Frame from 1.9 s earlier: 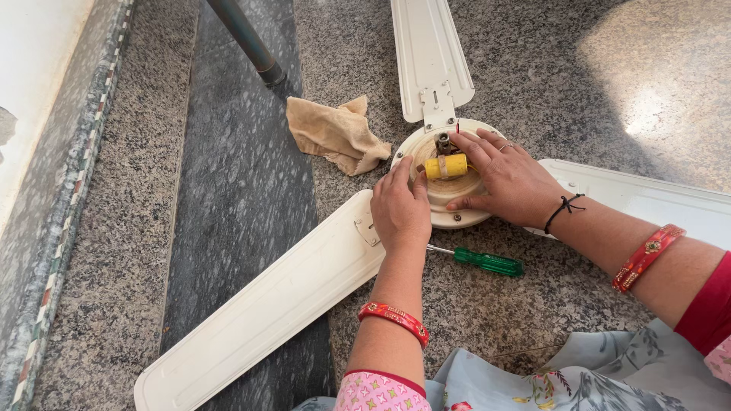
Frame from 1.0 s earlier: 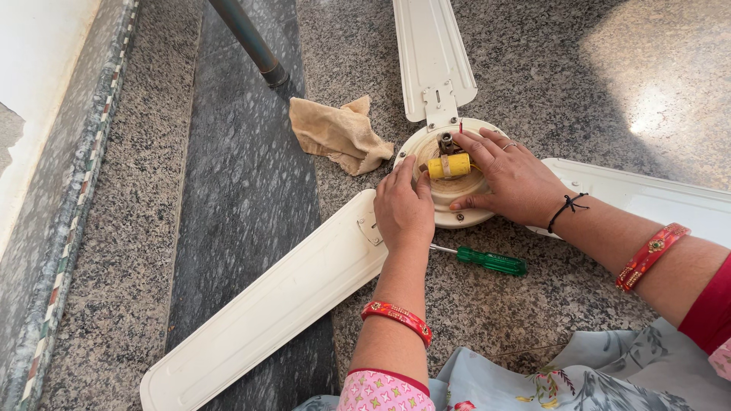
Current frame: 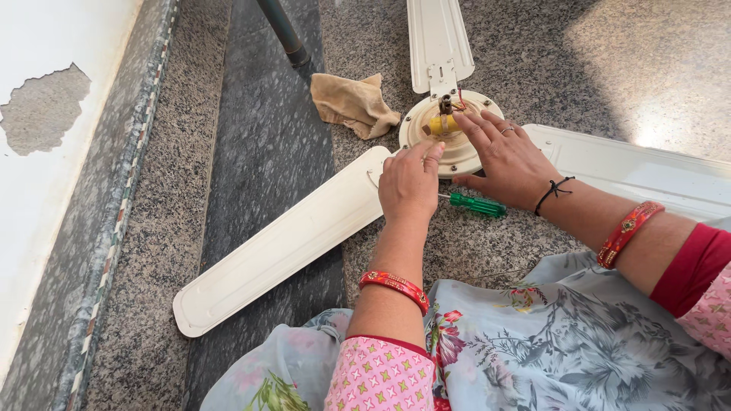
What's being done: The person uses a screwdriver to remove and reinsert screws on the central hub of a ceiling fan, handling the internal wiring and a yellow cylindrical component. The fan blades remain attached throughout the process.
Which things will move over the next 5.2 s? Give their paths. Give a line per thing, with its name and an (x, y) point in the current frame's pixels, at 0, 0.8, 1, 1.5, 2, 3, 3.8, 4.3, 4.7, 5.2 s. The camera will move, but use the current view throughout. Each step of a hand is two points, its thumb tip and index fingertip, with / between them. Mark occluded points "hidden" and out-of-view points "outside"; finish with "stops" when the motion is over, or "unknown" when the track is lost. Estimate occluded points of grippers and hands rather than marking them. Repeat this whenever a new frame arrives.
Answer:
green-handled screwdriver: (466, 202) (480, 207) (469, 205) (397, 121) (424, 106) (449, 119) (425, 117) (417, 141) (398, 144) (390, 128)
white three-blade ceiling fan: (450, 132) (450, 132) (450, 132) (450, 132) (460, 136) (462, 135) (460, 121) stops
left hand: (440, 147)/(430, 148) (463, 201)/(469, 195) (456, 198)/(463, 194) (407, 138)/(391, 98) (436, 121)/(417, 81) (461, 136)/(449, 97) (423, 112)/(405, 102) (404, 124)/(397, 126) (376, 125)/(374, 135) (373, 103)/(370, 113)
right hand: (455, 182)/(461, 112) (482, 191)/(479, 121) (476, 183)/(480, 117) (470, 178)/(473, 108) (471, 193)/(466, 115) (471, 193)/(467, 113) (501, 155)/(469, 130) (443, 162)/(443, 161) (436, 163)/(445, 162) (450, 164)/(440, 173)

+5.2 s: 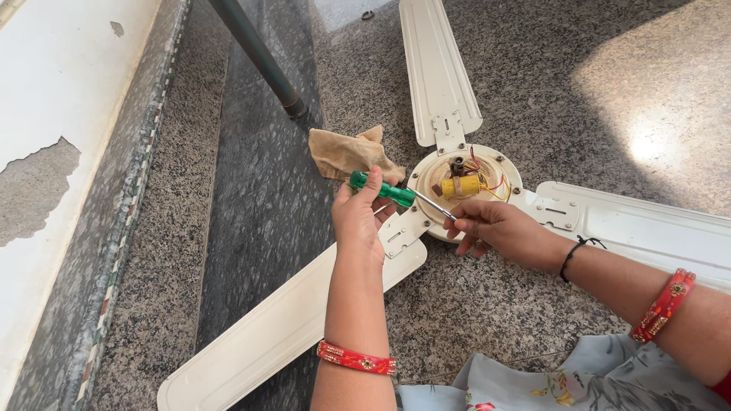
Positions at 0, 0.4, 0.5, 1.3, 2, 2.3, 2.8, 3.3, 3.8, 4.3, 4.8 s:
green-handled screwdriver: (394, 194) (425, 198) (430, 195) (447, 184) (500, 168) (502, 167) (497, 165) (505, 182) (501, 180) (472, 174) (477, 166)
left hand: (374, 168)/(373, 176) (426, 191)/(418, 179) (428, 191)/(421, 180) (443, 190)/(440, 183) (384, 187)/(378, 188) (392, 187)/(389, 185) (426, 213)/(427, 201) (476, 205)/(472, 203) (463, 198)/(461, 197) (444, 205)/(443, 199) (449, 192)/(440, 187)
right hand: (458, 223)/(449, 231) (447, 221)/(433, 229) (450, 215)/(436, 222) (452, 216)/(447, 214) (503, 152)/(500, 150) (504, 150)/(494, 150) (544, 114)/(524, 142) (562, 107)/(558, 146) (557, 124)/(542, 147) (489, 154)/(479, 151) (481, 163)/(471, 164)

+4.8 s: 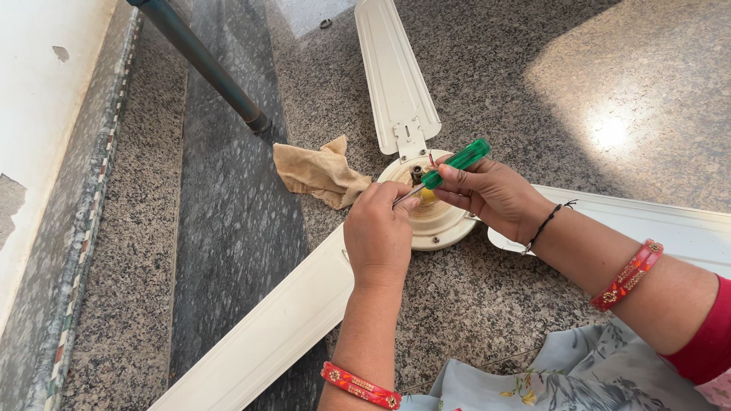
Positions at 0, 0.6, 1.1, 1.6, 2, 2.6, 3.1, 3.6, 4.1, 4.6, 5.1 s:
green-handled screwdriver: (443, 171) (445, 177) (474, 186) (441, 185) (411, 194) (407, 197) (423, 200) (425, 203) (428, 204) (440, 233) hidden
left hand: (416, 200)/(408, 196) (426, 200)/(416, 209) (435, 210)/(439, 197) (434, 209)/(416, 176) (425, 208)/(387, 155) (420, 203)/(406, 163) (428, 210)/(420, 183) (432, 213)/(422, 184) (433, 218)/(426, 187) (431, 203)/(435, 204) (454, 231)/(450, 216)
right hand: (448, 168)/(439, 169) (443, 179)/(435, 174) (524, 112)/(518, 148) (444, 160)/(428, 157) (431, 188)/(415, 172) (461, 247)/(458, 179) (460, 253)/(446, 175) (460, 255)/(446, 175) (459, 256)/(446, 177) (452, 257)/(449, 180) (455, 251)/(452, 197)

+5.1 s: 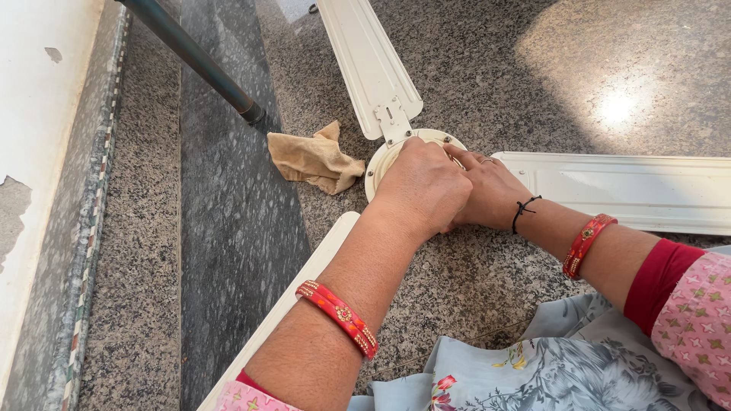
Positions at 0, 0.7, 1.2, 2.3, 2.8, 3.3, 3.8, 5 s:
left hand: (441, 210)/(437, 196) (438, 197)/(437, 188) (441, 182)/(442, 174) (418, 189)/(418, 177) (419, 187)/(419, 176) (430, 192)/(427, 183) (439, 199)/(429, 202) (415, 193)/(422, 174)
right hand: (446, 231)/(443, 177) (443, 228)/(448, 163) (442, 233)/(448, 171) (436, 236)/(439, 159) (436, 236)/(439, 160) (436, 220)/(437, 156) (436, 207)/(435, 164) (433, 226)/(438, 164)

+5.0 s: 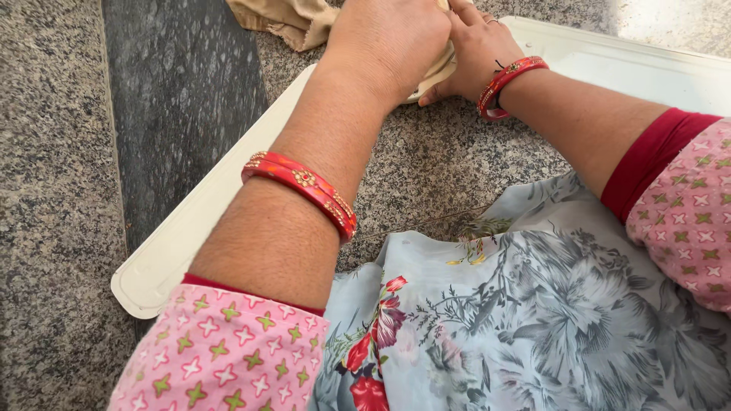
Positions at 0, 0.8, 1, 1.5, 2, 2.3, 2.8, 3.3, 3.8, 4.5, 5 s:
white three-blade ceiling fan: (402, 46) (396, 31) (400, 39) (402, 36) (405, 40) (406, 39) (407, 38) (406, 38) stops
left hand: (413, 58)/(424, 30) (432, 36)/(425, 24) (418, 46)/(403, 39) (419, 59)/(415, 41) (386, 42)/(381, 45) (383, 28)/(380, 27) (396, 32)/(394, 28) (390, 28)/(388, 26) (392, 31)/(390, 25) (415, 48)/(405, 51) (428, 81)/(435, 47)
right hand: (426, 108)/(440, 27) (416, 100)/(423, 33) (421, 110)/(425, 11) (423, 111)/(427, 4) (422, 113)/(423, 6) (419, 113)/(420, 6) (419, 113)/(419, 5) (417, 113)/(420, 5) (418, 114)/(419, 6) (424, 116)/(422, 11) (423, 114)/(430, 16)

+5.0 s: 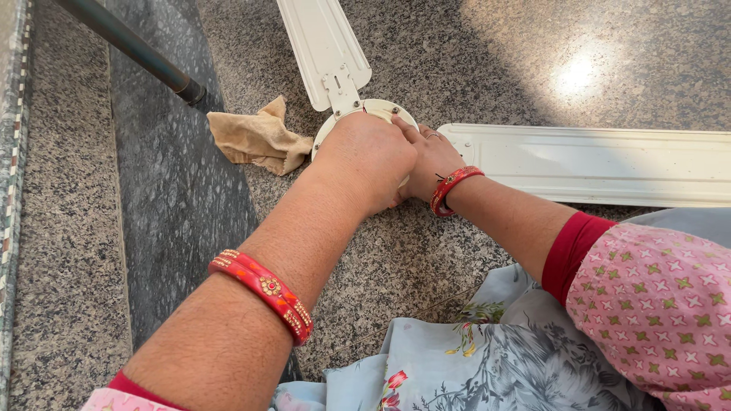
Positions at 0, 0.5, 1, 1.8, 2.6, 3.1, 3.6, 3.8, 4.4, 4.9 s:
left hand: (383, 193)/(386, 166) (387, 182)/(390, 159) (389, 173)/(378, 166) (379, 178)/(371, 169) (370, 171)/(360, 161) (397, 167)/(396, 152) (377, 189)/(374, 161) (377, 184)/(374, 163) (371, 167)/(364, 161) (360, 161)/(350, 166)
right hand: (393, 209)/(389, 131) (384, 204)/(390, 131) (381, 201)/(387, 142) (383, 206)/(386, 132) (384, 211)/(387, 132) (378, 202)/(386, 139) (382, 210)/(394, 133) stops

